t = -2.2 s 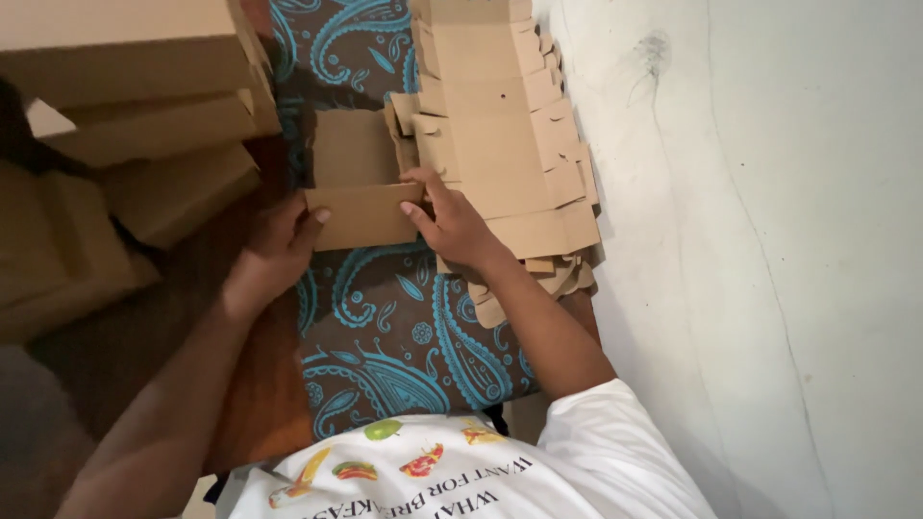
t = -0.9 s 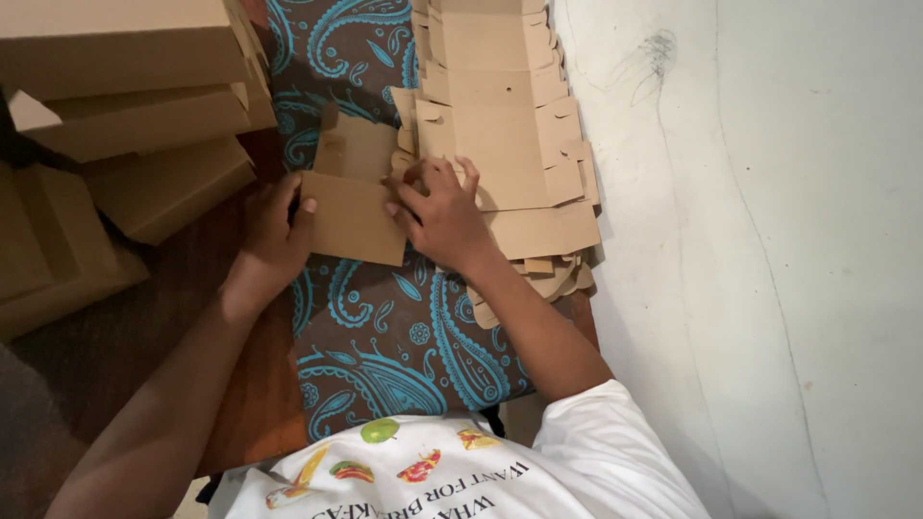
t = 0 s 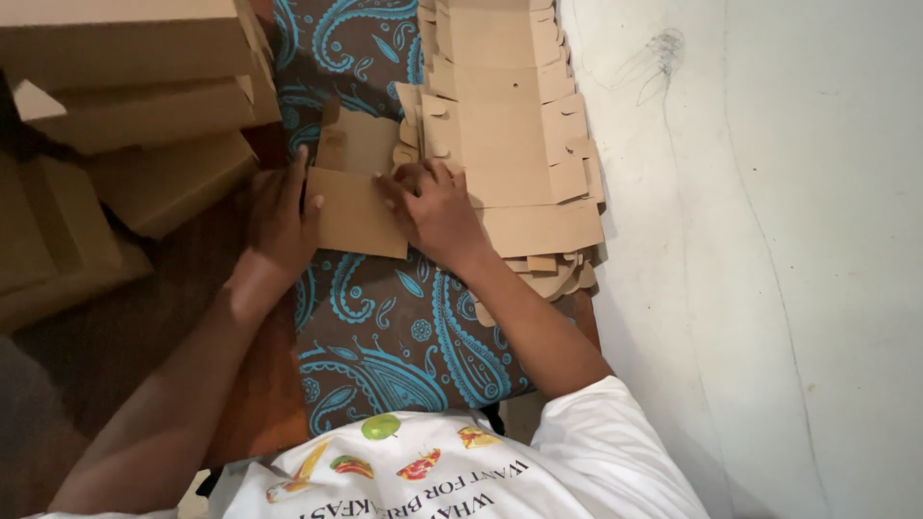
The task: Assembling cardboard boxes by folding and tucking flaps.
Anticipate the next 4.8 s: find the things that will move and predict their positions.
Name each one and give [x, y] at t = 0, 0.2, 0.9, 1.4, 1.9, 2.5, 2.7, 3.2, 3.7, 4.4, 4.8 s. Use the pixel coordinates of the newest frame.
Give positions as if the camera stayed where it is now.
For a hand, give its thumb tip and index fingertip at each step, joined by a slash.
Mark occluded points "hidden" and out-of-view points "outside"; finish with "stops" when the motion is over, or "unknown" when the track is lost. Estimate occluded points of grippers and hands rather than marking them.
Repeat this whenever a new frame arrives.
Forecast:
brown cardboard box with hinged lid: [358, 185] [358, 187] [362, 200] [364, 214] [365, 219] [363, 218] [362, 214] [363, 220] [359, 229] stops
left hand: [314, 195]/[305, 153] [328, 202]/[323, 175] [356, 239]/[323, 198] [364, 233]/[337, 181] [396, 220]/[383, 175] [393, 218]/[390, 181] [390, 217]/[385, 187] [393, 219]/[355, 198] [391, 217]/[365, 206] [379, 218]/[352, 187] [370, 251]/[357, 190]
right hand: [386, 198]/[385, 184] [381, 207]/[379, 183] [415, 177]/[436, 133] [400, 193]/[391, 180] [442, 172]/[420, 139] [416, 160]/[416, 167] [416, 162]/[388, 142] [405, 180]/[389, 160] [391, 193]/[391, 191] [404, 232]/[407, 225] [392, 238]/[407, 217]

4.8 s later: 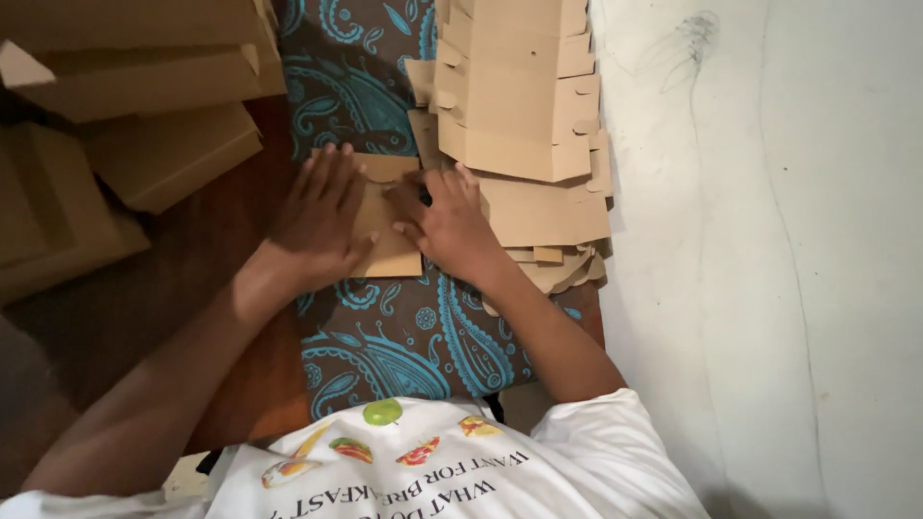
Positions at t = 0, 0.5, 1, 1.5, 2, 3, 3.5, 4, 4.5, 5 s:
brown cardboard box with hinged lid: [369, 213] [369, 215] [369, 218] [368, 221] [360, 204] [365, 257] [366, 259] [368, 260] [367, 216] [365, 204]
left hand: [375, 236]/[362, 172] [378, 240]/[359, 172] [379, 275]/[375, 190] [378, 277]/[370, 192] [365, 250]/[364, 203] [381, 345]/[377, 300] [367, 336]/[372, 312] [373, 335]/[364, 289] [373, 338]/[363, 309] [316, 333]/[311, 341]
right hand: [398, 224]/[413, 202] [391, 271]/[411, 214] [396, 247]/[405, 196] [373, 183]/[370, 160] [378, 163]/[370, 144] [346, 277]/[308, 247] [337, 286]/[306, 240] [384, 231]/[395, 182] [394, 342]/[373, 299] [429, 326]/[437, 321]

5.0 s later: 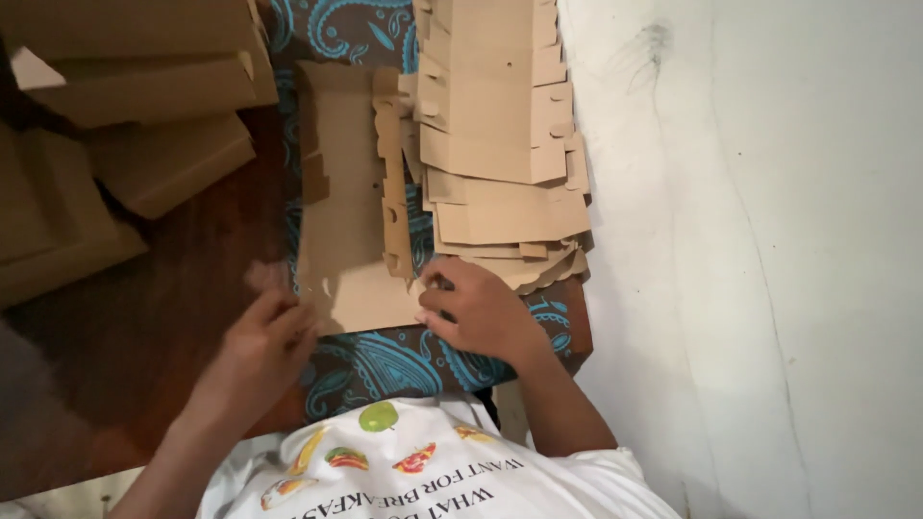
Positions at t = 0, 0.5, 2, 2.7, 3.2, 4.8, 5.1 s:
brown cardboard box with hinged lid: [355, 203] [366, 213] [365, 232] stops
left hand: [311, 326]/[306, 333] [349, 288]/[340, 312] [393, 124]/[396, 130] [395, 128]/[400, 120] [391, 132]/[401, 120] [332, 174]/[319, 150] [333, 174]/[327, 174]
right hand: [420, 314]/[427, 309] [437, 195]/[432, 196] [420, 123]/[411, 115] [416, 122]/[413, 116] [415, 125]/[414, 113] [341, 117]/[313, 109] [327, 114]/[306, 114]

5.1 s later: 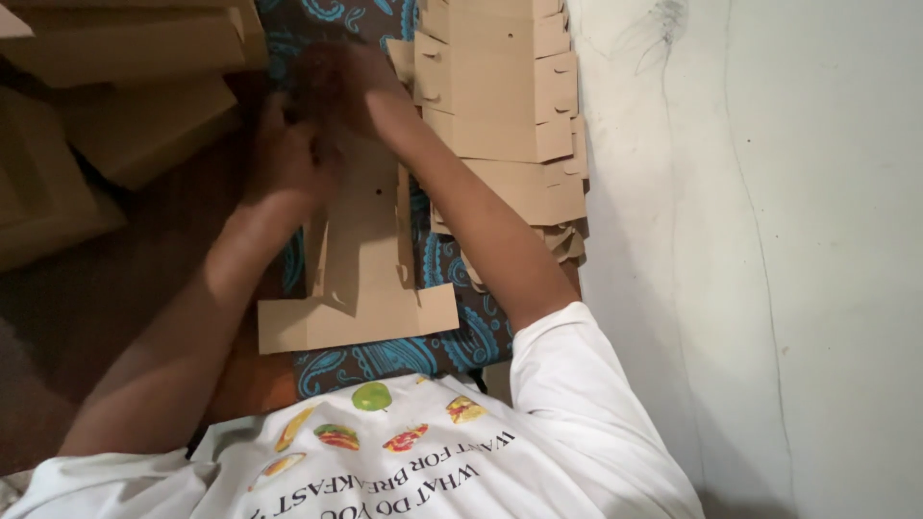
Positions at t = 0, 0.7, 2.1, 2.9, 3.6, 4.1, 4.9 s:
left hand: [331, 144]/[323, 143] [321, 119]/[310, 85] [321, 127]/[307, 86] [311, 123]/[304, 73] [304, 121]/[303, 85] [308, 128]/[297, 83] [328, 135]/[337, 108]
right hand: [324, 78]/[301, 77] [336, 101]/[309, 91] [359, 126]/[313, 78] [348, 122]/[323, 79] [343, 131]/[327, 83] [344, 133]/[335, 81] [391, 86]/[379, 62]

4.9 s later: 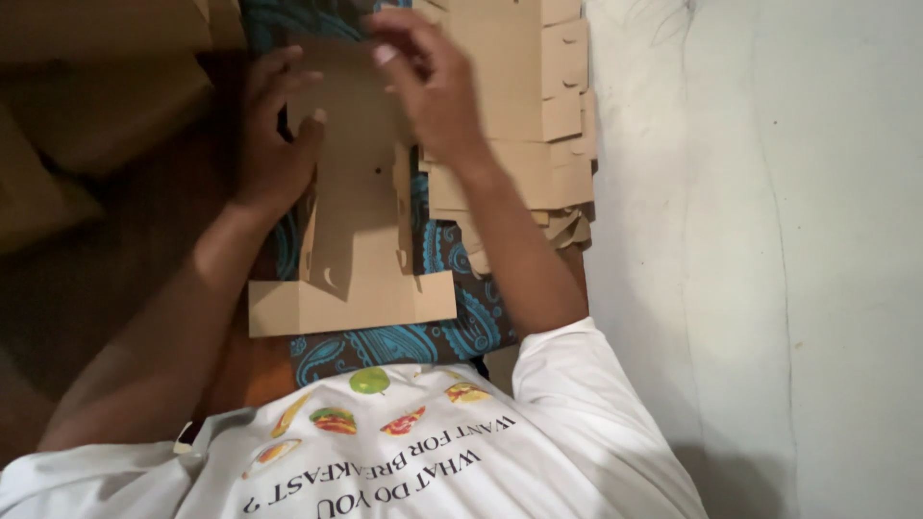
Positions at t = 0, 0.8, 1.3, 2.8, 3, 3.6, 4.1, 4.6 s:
brown cardboard box with hinged lid: [355, 182] [360, 192] [353, 142] [355, 138] [356, 138] [357, 142] [355, 139] [367, 143]
left hand: [313, 114]/[320, 86] [388, 150]/[379, 170] [406, 166]/[413, 143] [413, 174]/[408, 159] [413, 172]/[407, 158] [416, 179]/[418, 166] [412, 179]/[418, 164] [412, 190]/[415, 151]
right hand: [378, 60]/[365, 33] [408, 197]/[426, 186] [425, 165]/[424, 148] [422, 166]/[421, 145] [428, 167]/[425, 143] [426, 167]/[427, 139] [421, 165]/[424, 141] [416, 163]/[430, 145]

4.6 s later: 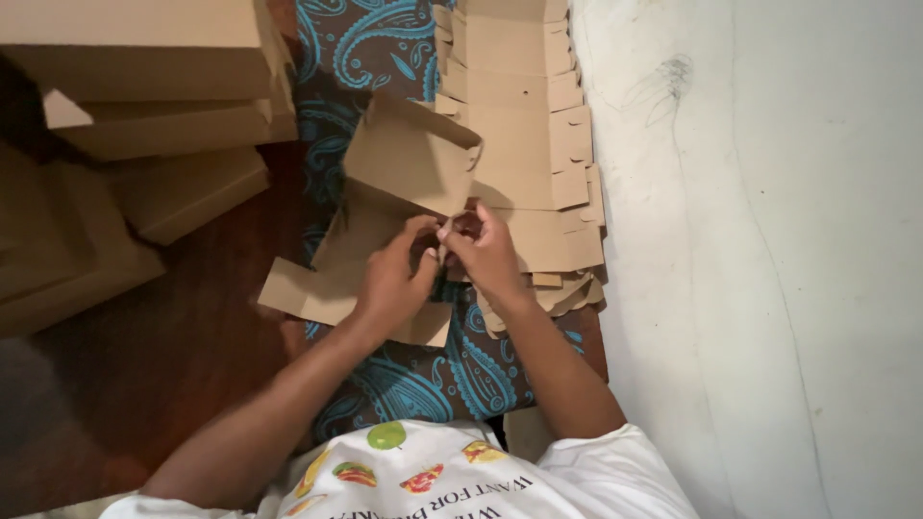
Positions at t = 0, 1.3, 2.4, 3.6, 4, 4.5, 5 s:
left hand: [432, 254]/[435, 221] [320, 206]/[323, 194] [329, 204]/[335, 220] [332, 205]/[335, 222] [335, 201]/[336, 215] [340, 205]/[335, 224] [333, 207]/[334, 223]
right hand: [436, 230]/[449, 215] [454, 196]/[456, 146] [338, 267]/[344, 227] [339, 250]/[340, 209] [341, 250]/[349, 208] [353, 241]/[354, 208] [354, 245]/[348, 215]

